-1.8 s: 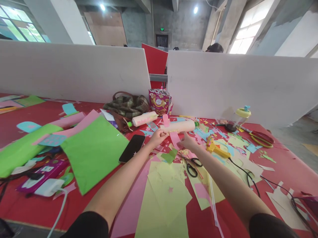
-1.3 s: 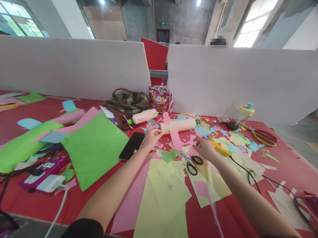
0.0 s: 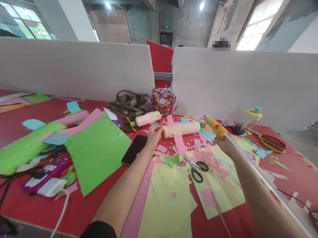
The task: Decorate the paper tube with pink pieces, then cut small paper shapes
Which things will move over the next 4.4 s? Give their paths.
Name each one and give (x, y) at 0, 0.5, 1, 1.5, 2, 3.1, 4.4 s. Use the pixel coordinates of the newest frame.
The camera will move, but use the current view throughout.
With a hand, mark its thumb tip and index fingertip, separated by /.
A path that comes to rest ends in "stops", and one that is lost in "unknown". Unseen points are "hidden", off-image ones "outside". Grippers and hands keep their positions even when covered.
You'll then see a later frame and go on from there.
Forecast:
yellow hot glue gun: (217, 127) (183, 126) (182, 126) (181, 126) (181, 126) (194, 119) (196, 119)
left hand: (163, 127)/(163, 128) (168, 129)/(169, 131) (171, 130)/(171, 133) (171, 131)/(171, 133) (171, 131)/(171, 133) (165, 126)/(166, 126) (167, 122)/(168, 123)
right hand: (217, 138)/(215, 137) (184, 132)/(185, 132) (183, 132)/(185, 134) (182, 132)/(185, 134) (183, 132)/(185, 134) (194, 125)/(195, 125) (198, 127)/(196, 124)

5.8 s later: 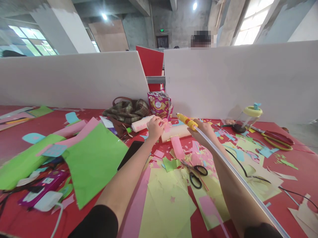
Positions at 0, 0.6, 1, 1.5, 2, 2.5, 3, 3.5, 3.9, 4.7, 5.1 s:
yellow hot glue gun: (188, 122) (188, 121) (189, 121) (188, 121) (187, 129) (186, 137) (186, 138) (185, 136) (184, 136) (184, 137) (189, 134)
left hand: (164, 124)/(164, 124) (166, 125)/(164, 122) (166, 125)/(165, 124) (166, 125)/(165, 125) (159, 130)/(159, 126) (152, 160)/(153, 161) (150, 164)/(149, 166) (151, 163)/(149, 167) (152, 162)/(149, 167) (162, 149)/(161, 152) (168, 143)/(168, 146)
right hand: (192, 129)/(190, 126) (191, 129)/(191, 125) (191, 128)/(191, 125) (192, 129)/(191, 126) (193, 136)/(192, 136) (194, 145)/(195, 145) (193, 146)/(191, 145) (190, 145)/(189, 145) (189, 145)/(189, 145) (189, 146)/(188, 144) (194, 143)/(194, 143)

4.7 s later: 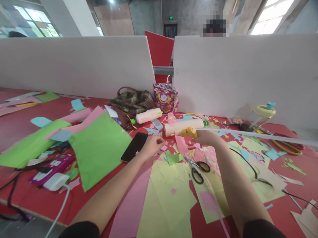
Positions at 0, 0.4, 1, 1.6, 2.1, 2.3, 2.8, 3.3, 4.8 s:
yellow hot glue gun: (189, 132) (194, 130) (195, 130) (195, 129) (195, 129) (195, 129) (195, 129) (198, 128) (225, 159)
left hand: (166, 143)/(165, 145) (172, 137)/(172, 140) (176, 136)/(175, 138) (176, 134)/(174, 138) (173, 136)/(175, 135) (171, 139)/(176, 136) (170, 141)/(176, 137) (165, 144)/(172, 139) (164, 166)/(161, 171)
right hand: (194, 142)/(193, 140) (199, 140)/(199, 139) (201, 139)/(201, 139) (200, 138)/(200, 138) (201, 138)/(200, 138) (201, 138)/(200, 138) (201, 138)/(200, 138) (203, 137)/(203, 137) (224, 165)/(221, 157)

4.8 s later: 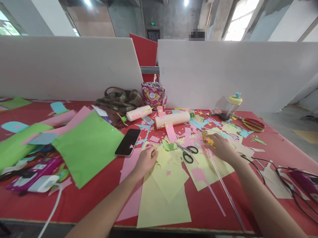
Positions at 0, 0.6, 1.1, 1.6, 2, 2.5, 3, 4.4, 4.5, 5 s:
black-handled scissors: (185, 151) (186, 153) (191, 152) (188, 153) (193, 152) (195, 151) (192, 153) (190, 154) (190, 155) (190, 148)
small yellow paper piece: hidden hidden (170, 160) (175, 164) (178, 158) (181, 155) (179, 160) (175, 162) (175, 163) (177, 146)
left hand: (158, 152)/(155, 157) (152, 150)/(153, 148) (162, 161)/(164, 151) (171, 165)/(171, 157) (172, 168)/(171, 159) (170, 172)/(169, 175) (172, 165)/(171, 167) (173, 165)/(170, 158) (174, 166)/(170, 159) (177, 152)/(170, 147)
right hand: (208, 144)/(205, 139) (193, 157)/(188, 153) (197, 155)/(194, 153) (185, 157)/(194, 157) (187, 158)/(196, 155) (190, 156)/(198, 154) (187, 160)/(194, 156) (185, 162)/(191, 156) (184, 162)/(190, 156) (181, 153)/(191, 151)

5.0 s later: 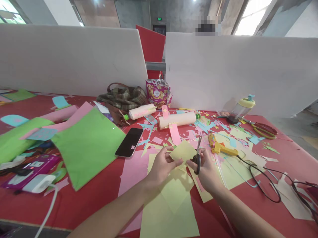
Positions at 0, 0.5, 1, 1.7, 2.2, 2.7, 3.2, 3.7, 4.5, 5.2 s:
black-handled scissors: (198, 155) (194, 158) (195, 159) (195, 157) (185, 164) (190, 159) (190, 158) (190, 159) (188, 161) (188, 161)
small yellow paper piece: (183, 152) (183, 154) (184, 155) (182, 153) (175, 136) (186, 138) (185, 138) (186, 137) (187, 137) (187, 142)
small pink paper star: hidden hidden hidden (181, 164) (177, 146) (186, 147) (187, 147) (186, 147) (184, 147) (184, 151)
left hand: (183, 160)/(175, 152) (183, 162)/(179, 158) (182, 161)/(181, 165) (182, 160)/(182, 170) (177, 145)/(176, 154) (187, 147)/(184, 158) (187, 147)/(183, 159) (187, 147)/(183, 157) (185, 147)/(180, 152) (185, 152)/(179, 156)
right hand: (188, 161)/(198, 158) (185, 163)/(192, 157) (186, 163)/(194, 158) (187, 161)/(194, 159) (186, 173)/(185, 166) (194, 165)/(189, 161) (191, 163)/(189, 162) (192, 163)/(191, 163) (189, 165)/(191, 164) (192, 168)/(190, 167)

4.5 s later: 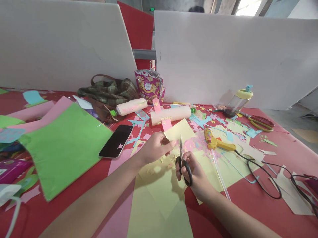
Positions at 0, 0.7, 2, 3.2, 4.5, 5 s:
black-handled scissors: (181, 160) (180, 160) (173, 172) (171, 175) (173, 172) (184, 157)
small yellow paper piece: (179, 133) (180, 138) (171, 151) (165, 156) (162, 159) (174, 148)
small pink paper star: (176, 143) (176, 149) (158, 156) (156, 161) (156, 155) (166, 155)
left hand: (177, 144)/(172, 150) (177, 150)/(170, 155) (160, 159)/(150, 159) (156, 165)/(152, 165) (158, 155)/(152, 156) (167, 156)/(162, 157)
right hand: (182, 165)/(185, 163) (185, 169)/(183, 166) (173, 184)/(183, 177) (175, 192)/(181, 179) (173, 184)/(185, 176) (184, 165)/(184, 165)

